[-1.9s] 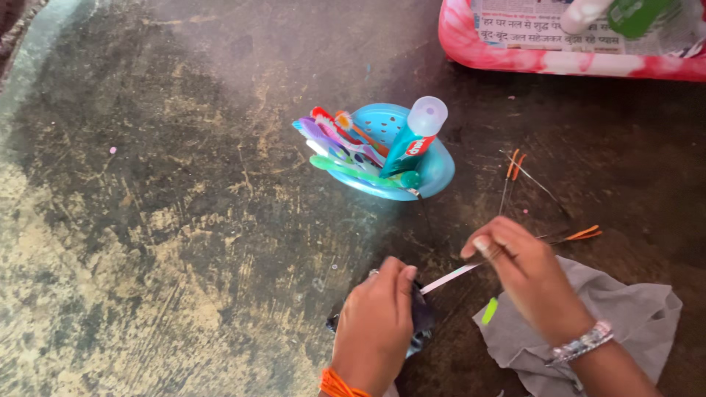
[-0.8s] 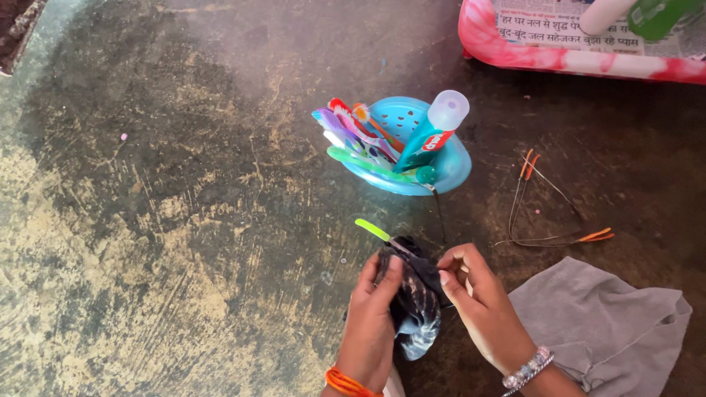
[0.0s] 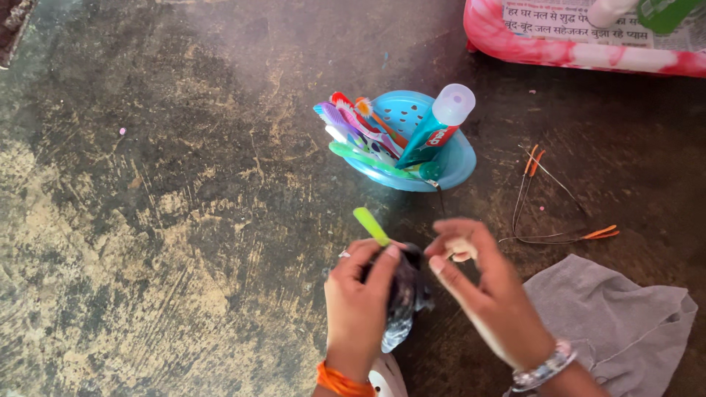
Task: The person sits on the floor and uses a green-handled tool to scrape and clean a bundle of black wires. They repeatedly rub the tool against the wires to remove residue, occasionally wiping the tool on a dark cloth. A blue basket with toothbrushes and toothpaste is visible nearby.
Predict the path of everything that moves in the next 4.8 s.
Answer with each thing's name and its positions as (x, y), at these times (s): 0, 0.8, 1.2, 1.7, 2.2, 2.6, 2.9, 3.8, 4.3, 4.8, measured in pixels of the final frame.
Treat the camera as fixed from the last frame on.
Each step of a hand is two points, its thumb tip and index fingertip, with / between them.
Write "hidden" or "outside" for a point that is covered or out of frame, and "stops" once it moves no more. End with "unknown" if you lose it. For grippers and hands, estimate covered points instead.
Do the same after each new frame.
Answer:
metal tongue cleaner with green handles: (406, 251) (459, 278) (429, 261) (418, 278) (435, 265) (422, 269) (416, 267) (420, 270) (407, 273) (403, 272)
dark patterned cloth: (402, 296) (384, 266) (394, 271) (369, 275) (352, 279) (347, 276) (343, 261) (325, 267) (347, 281) (349, 283)
left hand: (391, 250)/(396, 246) (458, 288)/(439, 296) (461, 272)/(444, 275) (334, 254)/(327, 248) (331, 262)/(296, 261) (303, 265)/(304, 282) (329, 263)/(334, 289) (251, 235)/(252, 241) (393, 285)/(369, 298) (367, 272)/(332, 261)
right hand: (435, 262)/(436, 227) (518, 218)/(509, 216) (468, 245)/(468, 247) (493, 240)/(488, 241) (493, 238)/(484, 242) (485, 241)/(475, 243) (483, 237)/(474, 240) (484, 241)/(475, 244) (477, 254)/(468, 249) (475, 257)/(464, 256)

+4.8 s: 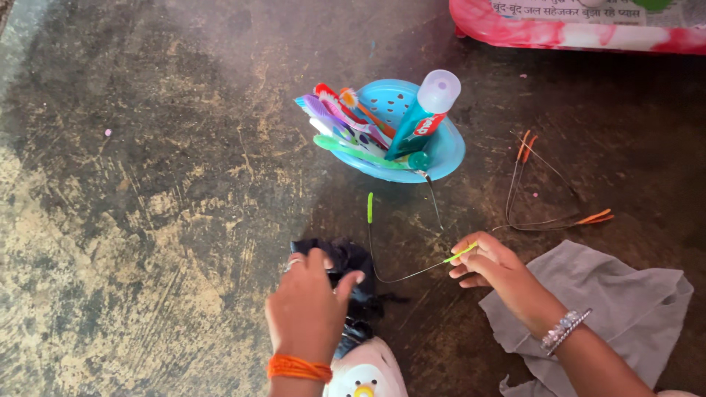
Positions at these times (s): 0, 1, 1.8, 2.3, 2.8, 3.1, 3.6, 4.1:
dark patterned cloth: (340, 287) (369, 250) (351, 260) stops
left hand: (358, 275)/(322, 264) (423, 290)/(431, 279) (396, 289)/(394, 278) (399, 292)/(394, 286) (414, 287)/(411, 278) (412, 292)/(408, 281) (411, 289)/(408, 278) (416, 283)/(413, 274)
right hand: (467, 256)/(457, 255) (452, 258)/(439, 260) (450, 257)/(450, 254) (450, 260)/(449, 260) (443, 262)/(443, 263) (450, 258)/(450, 258) (463, 244)/(460, 240) (470, 237)/(466, 234)

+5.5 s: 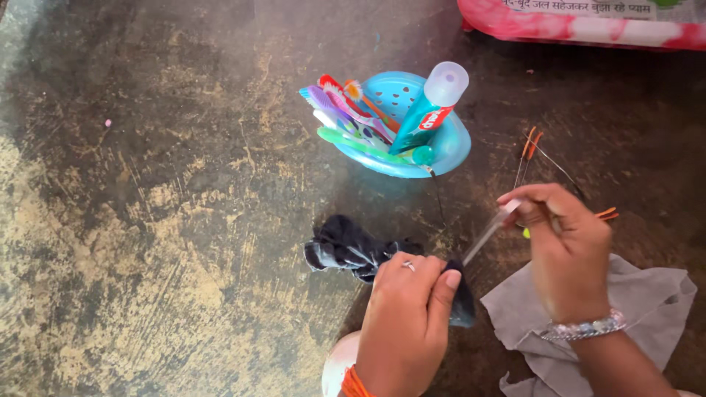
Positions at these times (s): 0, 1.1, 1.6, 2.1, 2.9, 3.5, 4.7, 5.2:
metal tongue cleaner with green handles: (489, 232) (584, 217) (447, 217) (417, 279) (422, 274) (420, 278) (421, 280) (406, 269)
dark patterned cloth: (384, 261) (378, 259) (328, 265) (351, 262) (360, 264) (357, 262) (343, 270) (328, 265)
left hand: (454, 273)/(443, 284) (416, 251)/(411, 272) (276, 217)/(298, 216) (396, 260)/(403, 246) (401, 249)/(397, 241) (401, 235)/(393, 240) (335, 261)/(290, 250) (269, 257)/(264, 262)
right hand: (520, 201)/(507, 199) (579, 171)/(569, 178) (469, 239)/(451, 232) (425, 287)/(419, 284) (435, 279)/(433, 288) (441, 288)/(441, 299) (468, 274)/(466, 249) (470, 268)/(476, 261)

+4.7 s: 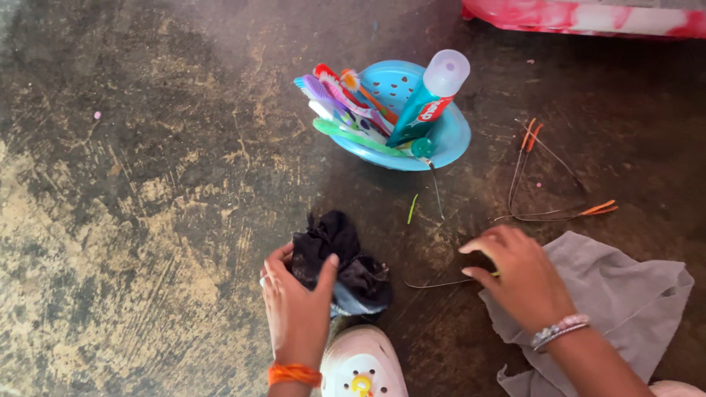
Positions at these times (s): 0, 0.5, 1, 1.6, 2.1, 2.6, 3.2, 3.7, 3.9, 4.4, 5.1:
metal tongue cleaner with green handles: (419, 278) (404, 267) (385, 260) (377, 266) (375, 268) (395, 275) (408, 233) (386, 226) (428, 238) (412, 248) (415, 245)
dark patterned cloth: (340, 268) (324, 263) (346, 255) (346, 268) (344, 268) (338, 262) (331, 267) (340, 262) (337, 264) (333, 268) (333, 268)
left hand: (332, 259)/(286, 248) (265, 255)/(259, 260) (423, 265)/(423, 256) (419, 285)/(423, 265) (404, 285)/(423, 266) (376, 278)/(386, 265) (319, 268)/(306, 268) (422, 291)/(422, 266) (403, 296)/(418, 275) (415, 286)/(422, 271) (410, 268)/(414, 253)
right hand: (466, 273)/(465, 247) (469, 266)/(475, 259) (451, 271)/(453, 263) (445, 280)/(443, 274) (446, 283)/(446, 277) (438, 292)/(437, 281) (464, 261)/(462, 259) (443, 276)/(451, 274) (446, 274)/(450, 272) (437, 287)/(443, 277) (436, 285)/(441, 279)

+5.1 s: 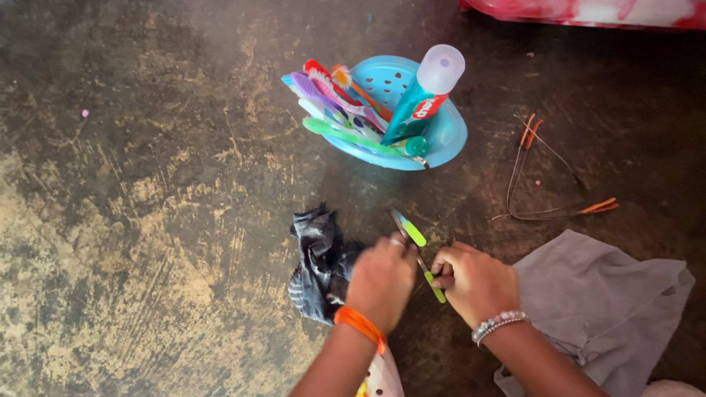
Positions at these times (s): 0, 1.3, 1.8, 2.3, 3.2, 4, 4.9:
metal tongue cleaner with green handles: (413, 243) (416, 244) (413, 242) (411, 238) (387, 258) (406, 260) (431, 288)
left hand: (407, 267)/(411, 250) (398, 256)/(402, 246) (408, 279)/(419, 266) (390, 238)/(400, 226) (382, 256)/(395, 242) (400, 277)/(411, 268) (380, 250)/(393, 238)
right hand: (435, 283)/(440, 277) (434, 279)/(451, 267) (434, 276)/(451, 266) (430, 290)/(444, 271) (413, 286)/(409, 280) (426, 253)/(438, 253) (432, 251)/(448, 260)

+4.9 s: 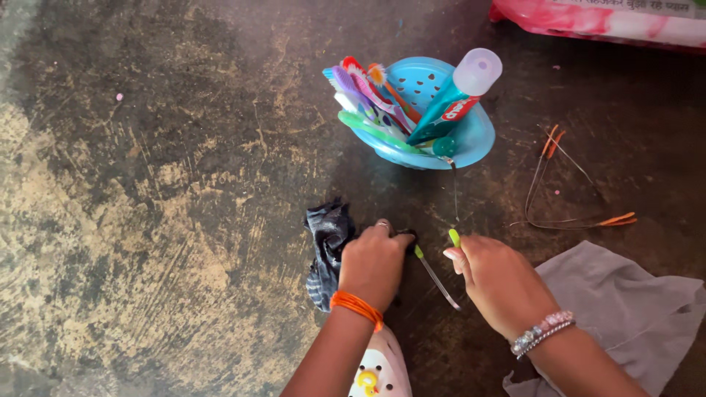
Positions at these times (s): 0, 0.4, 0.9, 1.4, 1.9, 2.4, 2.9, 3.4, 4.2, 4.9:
metal tongue cleaner with green handles: (447, 289) (447, 294) (412, 284) (410, 285) (389, 211) (376, 213) (379, 204) (386, 200) (391, 194) (392, 214)
dark patterned cloth: (336, 254) (332, 251) (342, 249) (339, 251) (364, 255) (360, 258) (353, 252) (355, 254) (361, 249) (339, 250)
left hand: (396, 248)/(410, 238) (391, 255)/(403, 245) (378, 243)/(379, 231) (382, 252)/(384, 240) (433, 282)/(441, 257) (416, 278)/(435, 248) (406, 272)/(430, 246) (418, 280)/(439, 256) (406, 265)/(432, 238) (394, 261)/(427, 228)
right hand: (450, 253)/(465, 262) (470, 245)/(472, 259) (465, 273)/(464, 275) (478, 274)/(476, 263) (449, 254)/(438, 257) (440, 265)/(429, 260) (437, 268)/(424, 261) (436, 276)/(428, 264) (436, 261)/(428, 247) (461, 266)/(449, 256)

